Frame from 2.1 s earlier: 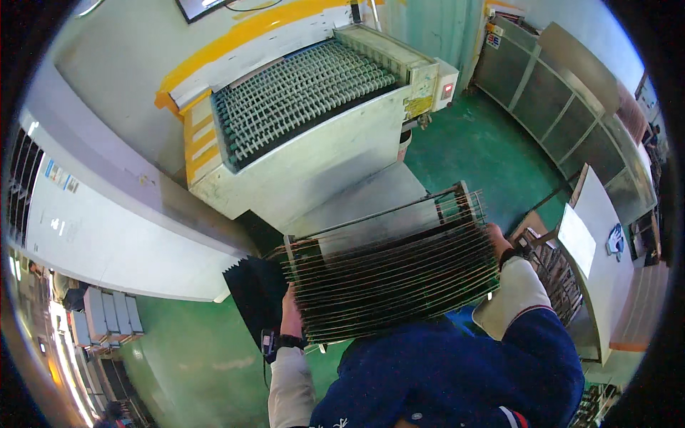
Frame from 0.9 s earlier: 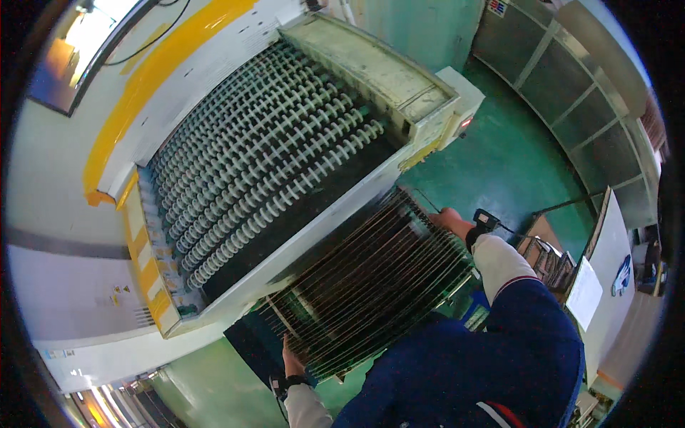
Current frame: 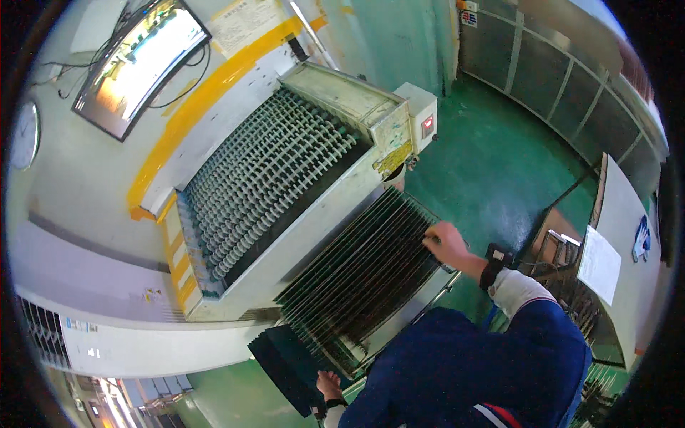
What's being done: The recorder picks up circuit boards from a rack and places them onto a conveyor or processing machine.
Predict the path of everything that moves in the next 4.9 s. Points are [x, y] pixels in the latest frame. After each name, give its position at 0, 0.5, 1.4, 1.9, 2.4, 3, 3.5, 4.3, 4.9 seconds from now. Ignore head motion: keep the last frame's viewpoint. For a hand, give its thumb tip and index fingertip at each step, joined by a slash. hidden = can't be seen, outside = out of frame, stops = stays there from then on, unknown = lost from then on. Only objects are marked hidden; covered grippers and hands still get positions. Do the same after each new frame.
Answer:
green circuit board: hidden hidden [363, 327] [284, 265] [260, 202] [248, 186] [242, 179] [235, 163] [235, 163]
left hand: [320, 371]/[327, 372] [367, 392]/[372, 392] [385, 402]/[393, 398] [372, 391]/[379, 388] [380, 398]/[388, 395] [389, 399]/[397, 395] [394, 400]/[403, 397] [402, 391]/[397, 394] [382, 394]/[390, 390]
right hand: [427, 243]/[431, 235] [410, 317]/[406, 307] [386, 317]/[388, 312] [348, 230]/[343, 226] [300, 186]/[301, 183] [274, 194]/[276, 203] [260, 210]/[253, 199] [278, 237]/[273, 228] [389, 322]/[382, 317]

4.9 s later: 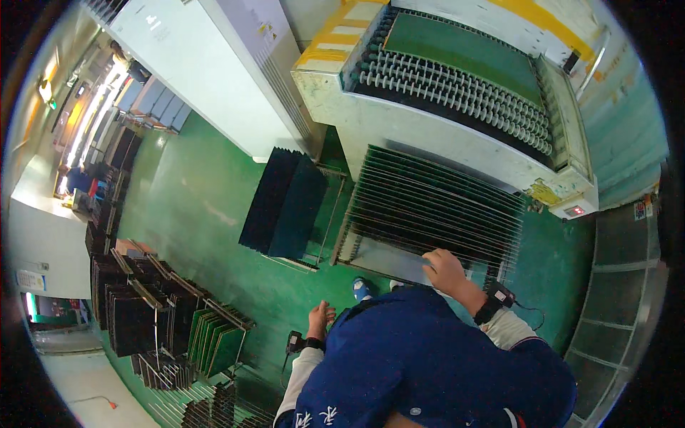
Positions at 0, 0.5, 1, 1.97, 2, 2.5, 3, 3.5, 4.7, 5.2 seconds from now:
green circuit board: hidden [425, 251] [433, 255] [491, 107] [490, 109] [479, 93] [475, 91] [478, 91] [458, 74] [458, 74]
left hand: [324, 301]/[329, 305] [323, 306]/[326, 309] [331, 305]/[331, 305] [328, 300]/[330, 305] [328, 302]/[330, 306] [329, 306]/[332, 312] [334, 309]/[334, 312] [335, 311]/[334, 315] [341, 319]/[335, 316] [335, 307]/[339, 310]
right hand: [427, 268]/[426, 258] [423, 260]/[428, 259] [424, 263]/[430, 262] [504, 151]/[502, 150] [502, 149]/[500, 150] [481, 129]/[478, 131] [473, 133]/[464, 137] [475, 134]/[460, 141] [427, 194]/[421, 203] [418, 257]/[417, 248]

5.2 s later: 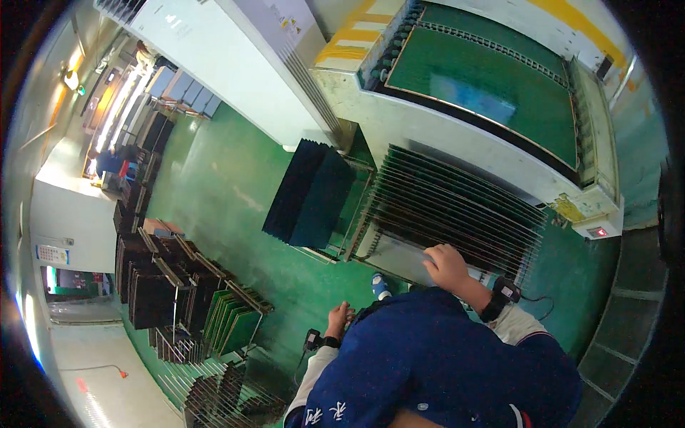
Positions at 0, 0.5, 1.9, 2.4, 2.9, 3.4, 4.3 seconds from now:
right hand: [427, 264]/[428, 254] [423, 269]/[424, 255] [443, 253]/[449, 248] [445, 250]/[451, 245] [442, 255]/[448, 250] [441, 252]/[446, 246] [437, 256]/[444, 252]

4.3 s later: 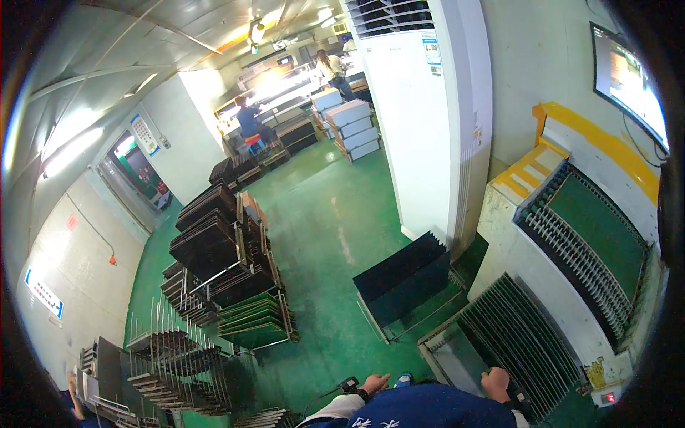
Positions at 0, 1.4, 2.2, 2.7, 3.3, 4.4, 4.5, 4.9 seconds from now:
green circuit board: [481, 353] [589, 266] [606, 269] [612, 266] [613, 263] [611, 254] stops
right hand: [485, 375]/[491, 375] [580, 327]/[580, 323] [569, 315]/[563, 317] [576, 309]/[569, 311] [577, 306]/[571, 309] [579, 302]/[569, 304] [579, 301]/[569, 303] [570, 305]/[561, 307]

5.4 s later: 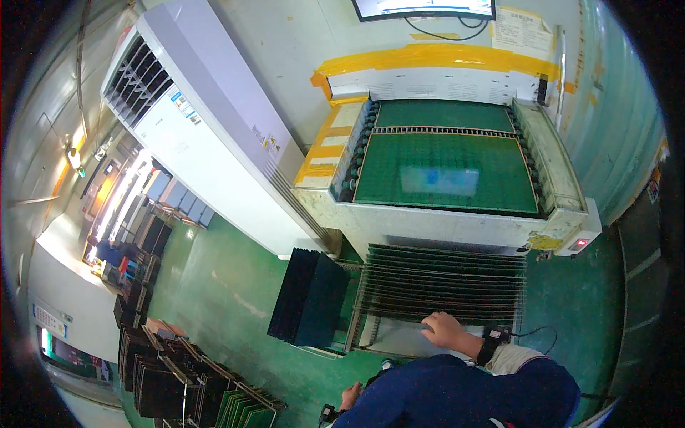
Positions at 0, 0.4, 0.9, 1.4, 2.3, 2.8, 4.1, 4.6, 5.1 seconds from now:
right hand: [425, 331]/[426, 322] [433, 336]/[436, 331] [437, 329]/[442, 327] stops

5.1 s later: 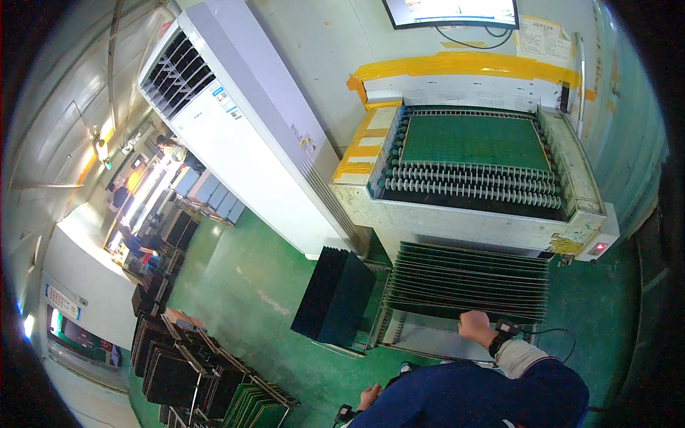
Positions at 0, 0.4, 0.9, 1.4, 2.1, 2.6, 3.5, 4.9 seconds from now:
green circuit board: [460, 315] [461, 315] [462, 315] [460, 315] [459, 309] [473, 208] [471, 192] [474, 178]
right hand: [462, 327]/[466, 325] [462, 327]/[466, 325] [462, 326]/[467, 325] [462, 325]/[467, 324] [476, 311]/[483, 307] [513, 240]/[512, 227] [479, 226]/[476, 233] [476, 220]/[468, 230]

